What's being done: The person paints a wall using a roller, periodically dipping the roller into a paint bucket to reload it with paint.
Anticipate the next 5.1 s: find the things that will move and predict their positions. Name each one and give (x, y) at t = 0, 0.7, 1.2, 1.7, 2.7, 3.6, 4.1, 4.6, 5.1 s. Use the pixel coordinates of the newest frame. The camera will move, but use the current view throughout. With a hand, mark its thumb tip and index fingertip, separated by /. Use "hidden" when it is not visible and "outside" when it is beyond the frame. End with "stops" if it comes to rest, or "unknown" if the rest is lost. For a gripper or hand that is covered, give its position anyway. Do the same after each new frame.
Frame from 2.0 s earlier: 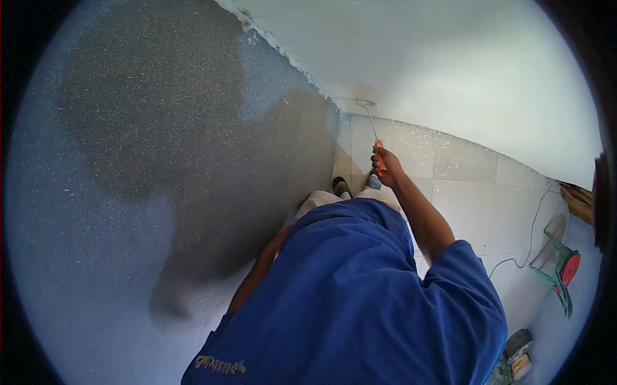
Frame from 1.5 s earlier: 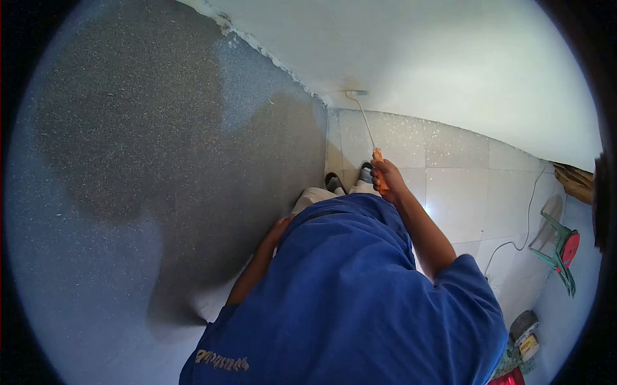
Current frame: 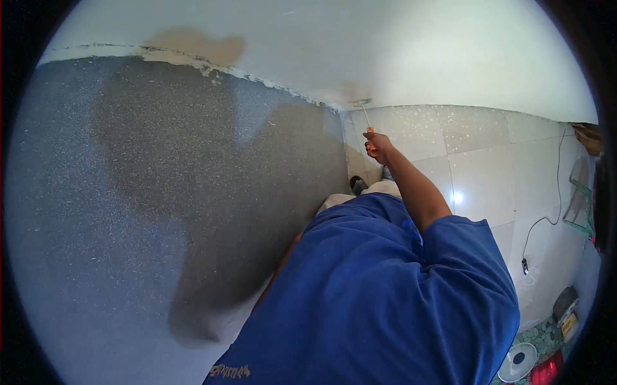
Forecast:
orange-handled paint roller: (368, 123) (389, 149) (365, 150) (336, 150) (346, 151) (352, 151) (358, 146) (356, 137) (354, 128)
left hand: (304, 231)/(308, 229) (302, 201)/(304, 195) (309, 219)/(310, 214) (312, 223)/(314, 219) (314, 219)/(315, 213) (312, 219)/(313, 214) (311, 217)/(312, 211) (312, 225)/(314, 222) (316, 237)/(316, 233)
right hand: (361, 135)/(365, 138) (386, 177)/(389, 178) (362, 181)/(366, 180) (332, 171)/(337, 172) (344, 169)/(349, 172) (350, 167)/(353, 170) (356, 162)/(360, 166) (355, 152)/(357, 155) (354, 138)/(356, 141)

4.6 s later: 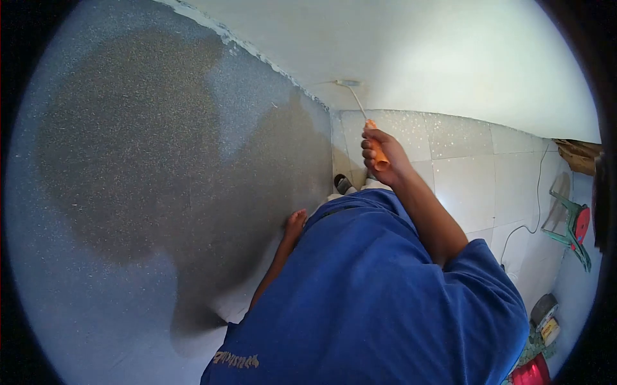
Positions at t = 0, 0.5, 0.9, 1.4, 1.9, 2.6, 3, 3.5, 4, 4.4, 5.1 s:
orange-handled paint roller: (366, 118) (358, 116) (372, 122) (356, 114) (390, 129) (412, 210) (425, 242) (481, 251) (515, 289) (505, 306) (471, 307)
left hand: (303, 213)/(304, 210) (306, 225)/(305, 222) (305, 231)/(308, 231) (301, 247)/(302, 246) (308, 232)/(308, 230) (319, 210)/(318, 210) (323, 213)/(321, 212) (345, 217)/(342, 213) (463, 217)/(455, 210) (473, 210)/(470, 202) (536, 218)/(533, 211)
right hand: (365, 131)/(366, 135) (356, 125)/(358, 128) (376, 138)/(376, 141) (352, 122)/(355, 125) (389, 145)/(392, 147) (412, 245)/(407, 242) (422, 267)/(414, 265) (472, 269)/(464, 269) (504, 296)/(497, 296) (500, 307)/(495, 304) (472, 287)/(465, 287)

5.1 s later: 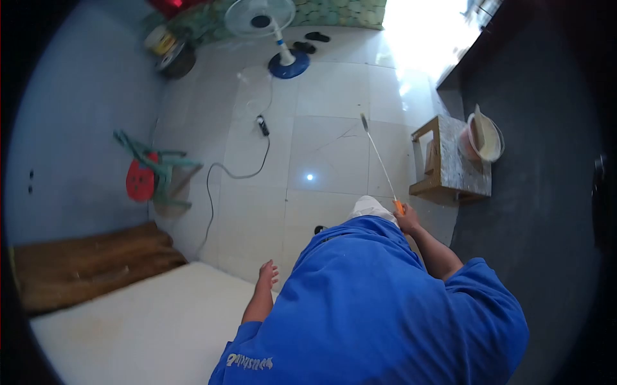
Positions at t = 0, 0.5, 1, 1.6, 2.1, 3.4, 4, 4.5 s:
orange-handled paint roller: (384, 169) (417, 189) (435, 100) (486, 85) (516, 116) (522, 93) (520, 89) (518, 88)
left hand: (270, 260)/(271, 262) (298, 188)/(297, 192) (335, 145)/(332, 148) (357, 72)/(353, 77) (370, 69)/(364, 72) (447, 72)/(440, 73) (457, 72)/(451, 73) (450, 69)/(445, 71)
right hand: (393, 212)/(398, 209) (412, 202)/(418, 211) (435, 137)/(436, 142) (463, 105)/(461, 109) (494, 127)/(501, 131) (530, 98)/(533, 101) (528, 93)/(529, 97) (529, 92)/(529, 95)

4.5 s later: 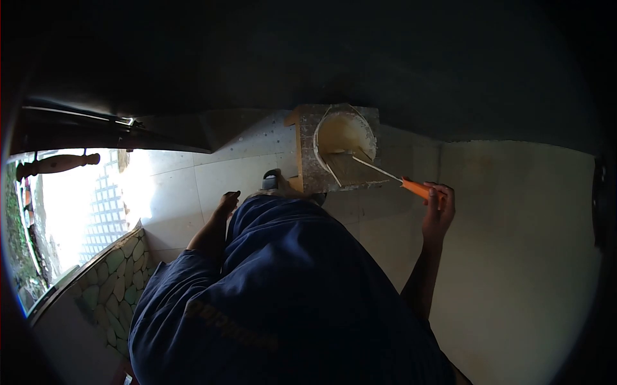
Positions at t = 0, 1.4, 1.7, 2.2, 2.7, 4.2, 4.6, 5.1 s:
orange-handled paint roller: (389, 175) (392, 170) (400, 179) (394, 175) (398, 179) (396, 179) (398, 200) (394, 193)
left hand: (237, 191)/(237, 194) (238, 188)/(237, 190) (238, 189)/(237, 191) (239, 188)/(237, 191) (239, 188)/(237, 191) (236, 188)/(234, 191) (239, 190)/(238, 193) (270, 183)/(265, 185)
right hand: (433, 190)/(432, 187) (445, 183)/(443, 182) (460, 194)/(457, 194) (449, 189)/(447, 189) (464, 193)/(459, 193) (463, 195)/(458, 196) (465, 245)/(459, 244) (413, 268)/(409, 268)

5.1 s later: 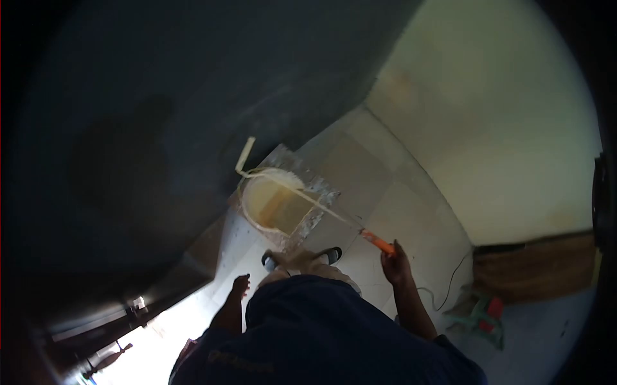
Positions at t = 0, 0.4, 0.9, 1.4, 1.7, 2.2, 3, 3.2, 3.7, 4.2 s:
orange-handled paint roller: (320, 206) (345, 215) (427, 198) (461, 217) (465, 210) (475, 185) (498, 202) stops
left hand: (248, 275)/(248, 278) (282, 262)/(279, 262) (340, 240)/(335, 241) (365, 219)/(360, 220) (372, 200)/(367, 201) (411, 158)/(406, 158) (468, 157)/(465, 158) (484, 156)/(482, 156) (475, 165)/(473, 165) (459, 167)/(454, 167)
right hand: (396, 241)/(392, 244) (405, 253)/(397, 251) (444, 264)/(435, 256) (457, 259)/(453, 249) (458, 234)/(456, 231) (470, 197)/(468, 198) (493, 205)/(491, 208) (496, 208)/(494, 210) stops

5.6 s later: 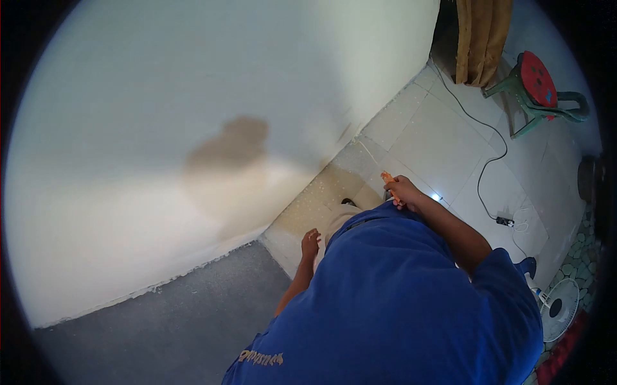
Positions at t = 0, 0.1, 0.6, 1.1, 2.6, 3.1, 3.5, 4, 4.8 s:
orange-handled paint roller: (376, 162) (372, 163) (346, 166) (323, 177) (289, 185) (306, 166) (314, 160) (318, 161) (331, 159)
left hand: (313, 232)/(314, 229) (302, 229)/(303, 225) (167, 211)/(156, 225) (159, 191)/(140, 208) unknown
right hand: (384, 187)/(388, 184) (379, 187)/(383, 184) (351, 189)/(357, 190) (325, 200)/(331, 201) (288, 208)/(297, 209) (303, 179)/(309, 187) (313, 173)/(319, 184) (317, 179)/(324, 184) (327, 174)/(331, 180)

